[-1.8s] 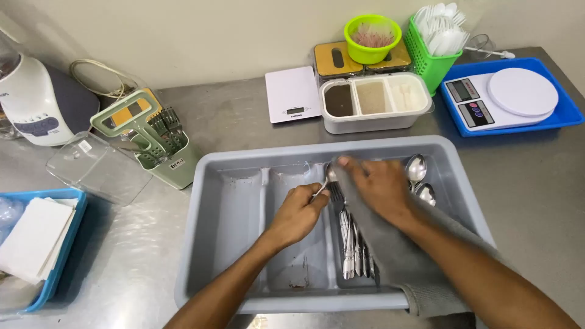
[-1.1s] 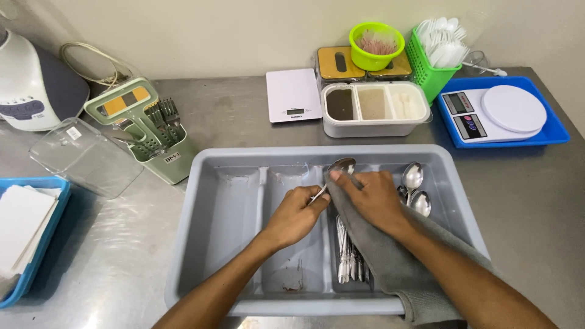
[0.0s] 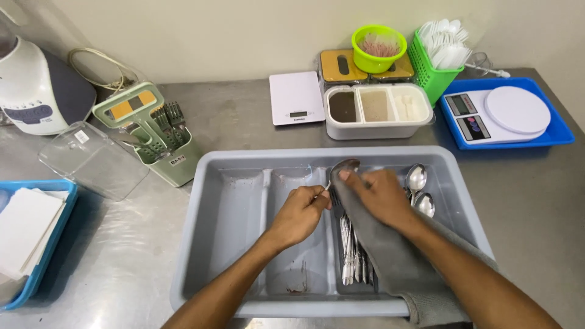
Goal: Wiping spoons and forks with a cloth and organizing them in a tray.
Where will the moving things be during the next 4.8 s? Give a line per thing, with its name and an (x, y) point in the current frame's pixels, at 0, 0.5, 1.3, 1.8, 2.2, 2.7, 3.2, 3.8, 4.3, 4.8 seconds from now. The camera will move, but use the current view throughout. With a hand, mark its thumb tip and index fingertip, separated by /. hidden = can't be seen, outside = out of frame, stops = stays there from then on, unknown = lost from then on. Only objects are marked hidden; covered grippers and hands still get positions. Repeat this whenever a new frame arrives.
metal spoon: (327, 187) (328, 188) (326, 190) (318, 172) (331, 187) (334, 192) (342, 196) (352, 170) (361, 172) (363, 166)
left hand: (322, 193)/(331, 211) (323, 194)/(330, 213) (322, 194)/(329, 212) (314, 180)/(331, 186) (336, 189)/(334, 210) (336, 187)/(327, 215) (335, 194)/(349, 209) (340, 194)/(343, 204) (333, 195)/(335, 214) (335, 189)/(339, 210)
right hand: (344, 175)/(369, 201) (341, 176)/(370, 204) (352, 163)/(372, 196) (356, 158)/(359, 168) (338, 179)/(343, 187) (336, 197)/(332, 173) (346, 190)/(345, 184) (337, 180)/(342, 183) (328, 191)/(336, 190) (367, 154)/(375, 159)

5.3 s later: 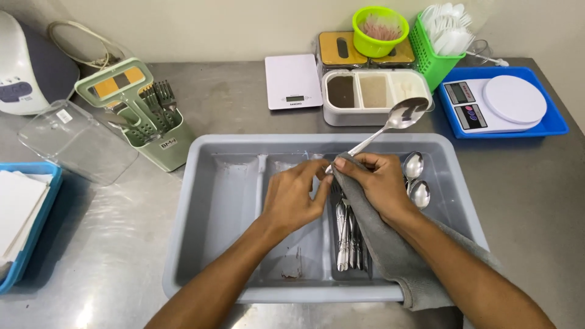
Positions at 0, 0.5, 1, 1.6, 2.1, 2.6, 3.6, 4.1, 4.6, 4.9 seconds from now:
metal spoon: (366, 143) (360, 145) (350, 156) (379, 148) (367, 154) (369, 137) (367, 116) (369, 114) (375, 133) (364, 128)
gray cloth: (402, 245) (400, 246) (401, 245) (401, 245) (405, 232) (404, 242) (395, 228) (398, 226) (393, 227) (401, 219)
left hand: (328, 177)/(328, 166) (322, 174)/(325, 172) (317, 177)/(328, 175) (320, 169)/(329, 166) (332, 176)/(333, 183) (330, 171)/(327, 180) (318, 130)/(326, 138) (327, 138)/(332, 143) (326, 149)/(328, 155) (325, 145)/(328, 155)
right hand: (330, 160)/(335, 166) (330, 158)/(335, 166) (331, 159)/(336, 169) (336, 162)/(338, 152) (384, 129)/(386, 141) (346, 145)/(350, 155) (358, 122)/(357, 132) (356, 122)/(355, 120) (331, 153)/(338, 153) (359, 121)/(368, 124)

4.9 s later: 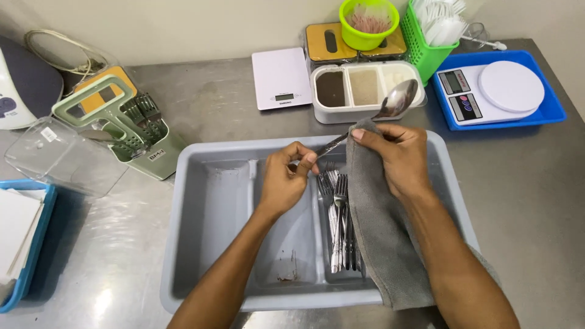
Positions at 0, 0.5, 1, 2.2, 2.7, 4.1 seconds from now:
metal spoon: (352, 133) (361, 128) (363, 130) (362, 128) (372, 130) (356, 128)
gray cloth: (389, 227) (388, 227) (376, 231) (382, 232) (385, 234) (396, 227)
left hand: (312, 152)/(317, 162) (316, 150)/(319, 159) (317, 151)/(321, 158) (319, 151)/(325, 160) (320, 154)/(326, 169) (307, 146)/(317, 149)
right hand: (346, 129)/(355, 130) (347, 135)/(357, 141) (327, 150)/(337, 151) (333, 150)/(340, 152) (324, 154)/(336, 160) (375, 114)/(383, 128)

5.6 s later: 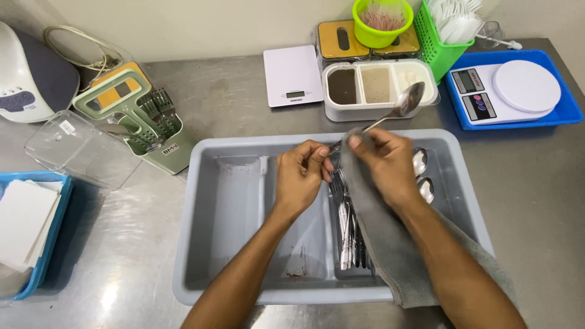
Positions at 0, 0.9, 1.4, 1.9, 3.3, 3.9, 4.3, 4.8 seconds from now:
metal spoon: (367, 129) (374, 131) (371, 138) (374, 135) (371, 130) (348, 145) (345, 139) (390, 124)
gray cloth: (395, 230) (395, 234) (401, 228) (399, 227) (405, 226) (394, 244) (391, 244) (396, 230)
left hand: (323, 147)/(333, 157) (328, 159)/(330, 173) (331, 158)/(328, 178) (329, 154)/(326, 171) (329, 146)/(334, 168) (343, 155)/(344, 158) (337, 151)/(340, 156) (342, 156)/(344, 153)
right hand: (348, 137)/(350, 137) (336, 151)/(340, 151) (364, 133)/(371, 133) (368, 138)/(376, 138) (383, 121)/(387, 123) (318, 187)/(319, 180) (311, 194)/(311, 189) (340, 145)/(346, 157)

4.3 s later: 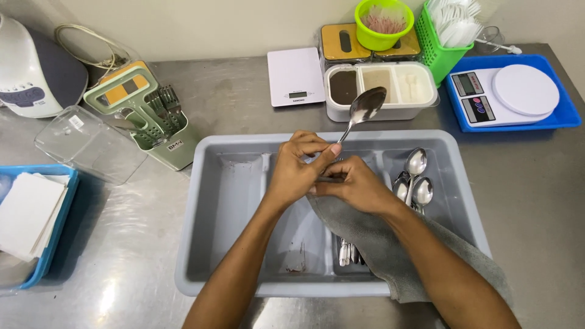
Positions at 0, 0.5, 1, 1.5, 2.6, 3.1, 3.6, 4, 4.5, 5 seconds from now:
metal spoon: (344, 137) (387, 123) (393, 134) (334, 148) (358, 131) (313, 139) (293, 131) (338, 154) (338, 158) (334, 162)
gray cloth: (388, 239) (392, 226) (389, 228) (396, 244) (392, 230) (388, 241) (390, 240) (397, 226) stops
left hand: (336, 149)/(339, 153) (340, 153)/(343, 151) (333, 150)/(334, 148) (334, 150)/(335, 146) (331, 155)/(330, 173) (324, 139)/(333, 134) (291, 127)/(307, 122) (337, 160)/(346, 165) (335, 166)/(343, 178) (329, 170)/(336, 181)
right hand: (310, 190)/(311, 186) (338, 143)/(344, 154) (339, 148)/(343, 156) (308, 200)/(313, 202) (324, 148)/(328, 152) (314, 188)/(313, 186) (323, 177)/(318, 169) (349, 136)/(371, 127) (362, 127)/(371, 153) (344, 152)/(355, 173)

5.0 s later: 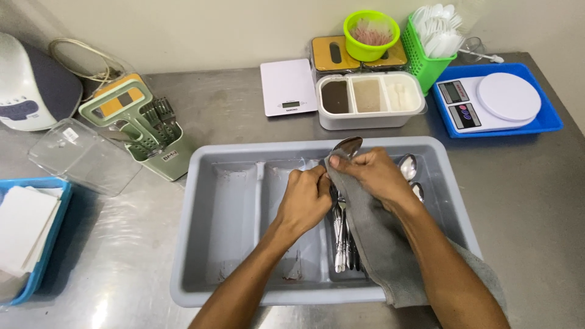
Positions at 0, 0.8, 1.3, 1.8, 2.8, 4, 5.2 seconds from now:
metal spoon: (327, 169) (311, 153) (323, 162) (328, 163) (321, 154) (327, 158) (324, 160)
left hand: (323, 176)/(330, 187) (309, 151)/(316, 157) (319, 161)/(326, 163) (311, 167)/(323, 166) (317, 157)/(322, 158) (323, 162)/(332, 166) (321, 164)/(326, 164)
right hand: (337, 159)/(348, 179) (349, 139)/(354, 137) (341, 145)/(356, 133) (326, 163)/(341, 136) (333, 157)/(330, 143) (338, 149)/(354, 136) (352, 135)/(354, 139)

